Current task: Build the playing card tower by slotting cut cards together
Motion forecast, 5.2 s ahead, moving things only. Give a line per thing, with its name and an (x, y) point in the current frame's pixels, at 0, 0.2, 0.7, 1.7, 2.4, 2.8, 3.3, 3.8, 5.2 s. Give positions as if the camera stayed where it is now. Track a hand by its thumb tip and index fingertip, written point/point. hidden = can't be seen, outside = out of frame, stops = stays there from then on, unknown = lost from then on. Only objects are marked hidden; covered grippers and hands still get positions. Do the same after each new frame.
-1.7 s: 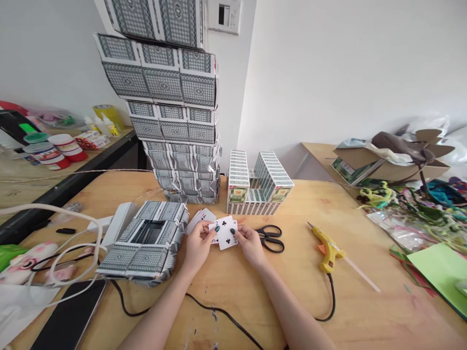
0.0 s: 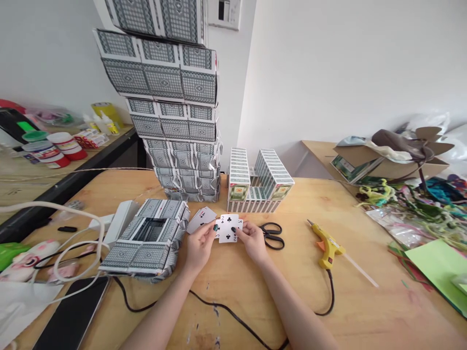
left hand: (216, 231)/(218, 221) (218, 232)/(221, 226) (226, 233)/(227, 227) (222, 233)/(221, 229) (218, 230)/(215, 241) (215, 230)/(215, 240) (215, 230)/(215, 236) (223, 238)/(226, 239) (223, 236)/(225, 233)
right hand: (235, 230)/(238, 231) (237, 228)/(240, 229) (235, 230)/(237, 231) (234, 237)/(240, 236) (228, 242)/(233, 240) (227, 242)/(231, 240) (230, 236)/(221, 234) (229, 235)/(225, 232) (231, 233)/(226, 234)

